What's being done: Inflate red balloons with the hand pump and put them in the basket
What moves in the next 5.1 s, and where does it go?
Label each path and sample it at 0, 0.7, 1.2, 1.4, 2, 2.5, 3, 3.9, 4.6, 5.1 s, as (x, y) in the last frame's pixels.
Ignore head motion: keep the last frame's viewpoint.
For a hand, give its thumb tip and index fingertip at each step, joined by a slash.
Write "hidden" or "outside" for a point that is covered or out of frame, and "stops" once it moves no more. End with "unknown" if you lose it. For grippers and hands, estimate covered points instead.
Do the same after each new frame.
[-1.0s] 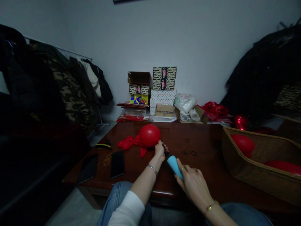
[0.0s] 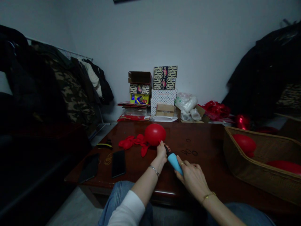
light blue hand pump: (174, 163) (191, 184) (177, 164) (179, 166) (185, 175) (177, 165) (188, 182) (180, 170) (182, 170) (181, 172)
right hand: (179, 170)/(178, 158) (202, 205)/(198, 184) (182, 172)/(180, 159) (185, 178)/(183, 163) (192, 187)/(188, 171) (182, 175)/(180, 161) (198, 202)/(195, 181) (187, 181)/(184, 166) (187, 179)/(185, 165) (189, 185)/(186, 168)

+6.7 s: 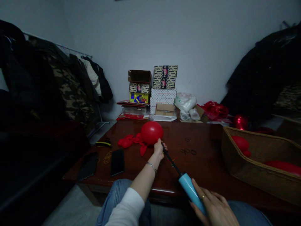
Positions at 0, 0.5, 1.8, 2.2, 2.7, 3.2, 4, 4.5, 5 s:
light blue hand pump: (185, 181) (176, 165) (178, 166) (178, 170) (185, 179) (177, 166) (180, 170) (180, 169) (186, 176)
right hand: (194, 201)/(192, 181) (181, 173)/(180, 161) (183, 175)/(181, 162) (183, 180)/(182, 166) (193, 194)/(190, 176) (181, 175)/(180, 161) (186, 179)/(184, 165) (186, 181)/(184, 165) (192, 189)/(190, 172)

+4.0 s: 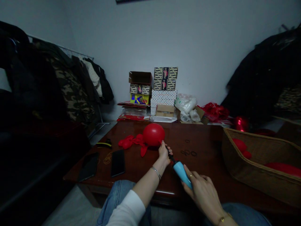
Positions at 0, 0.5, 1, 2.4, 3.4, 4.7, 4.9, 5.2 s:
light blue hand pump: (181, 171) (180, 171) (186, 177) (179, 166) (182, 173) (178, 165) (177, 166) (185, 180)
right hand: (187, 181)/(184, 166) (186, 182)/(185, 166) (193, 190)/(190, 173) (183, 175)/(182, 162) (188, 183)/(186, 168) (182, 174)/(181, 161) (181, 176)/(181, 162) (193, 198)/(192, 177)

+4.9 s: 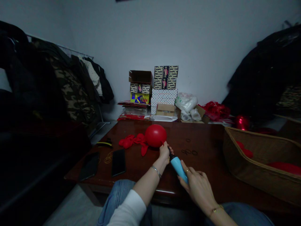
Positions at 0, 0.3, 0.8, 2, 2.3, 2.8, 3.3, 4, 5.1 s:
light blue hand pump: (178, 166) (186, 179) (181, 170) (180, 170) (176, 166) (189, 185) (177, 165) (189, 185) (188, 186)
right hand: (182, 175)/(181, 161) (194, 197)/(193, 177) (186, 179)/(184, 164) (185, 179)/(183, 165) (181, 175)/(179, 161) (200, 207)/(196, 186) (182, 173)/(179, 160) (200, 205)/(196, 184) (199, 206)/(195, 185)

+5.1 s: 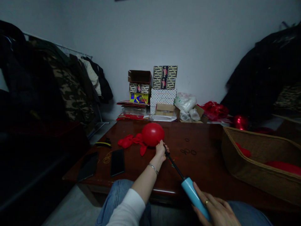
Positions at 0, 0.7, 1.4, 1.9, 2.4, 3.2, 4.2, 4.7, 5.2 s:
light blue hand pump: (187, 185) (177, 168) (183, 175) (177, 167) (186, 181) (177, 168) (175, 163) (179, 172) (204, 170)
right hand: (197, 206)/(194, 184) (182, 179)/(180, 164) (190, 187)/(186, 171) (182, 179)/(180, 163) (194, 198)/(190, 178) (182, 179)/(181, 163) (179, 171)/(178, 158) (186, 184)/(183, 168) (207, 178)/(207, 166)

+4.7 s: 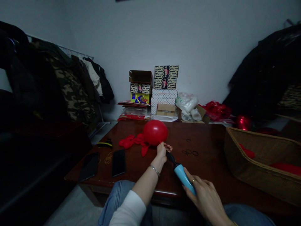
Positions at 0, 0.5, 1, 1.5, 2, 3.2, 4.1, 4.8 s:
red balloon: (155, 132) (153, 134) (156, 134) (158, 135) (171, 134) (164, 156) (163, 158) (161, 169)
light blue hand pump: (181, 173) (206, 171) (209, 163) (208, 162) (215, 171) stops
left hand: (165, 142)/(165, 144) (164, 142)/(165, 145) (166, 143)/(167, 146) (168, 143)/(169, 146) (174, 147)/(170, 154) (161, 154)/(164, 148) (159, 158)/(161, 152) (160, 162)/(165, 156)
right hand: (188, 185)/(185, 169) (210, 179)/(210, 168) (209, 166)/(212, 161) (201, 161)/(204, 151) (173, 154)/(173, 138) (170, 164)/(167, 149) (173, 167)/(170, 150) (165, 176)/(166, 149)

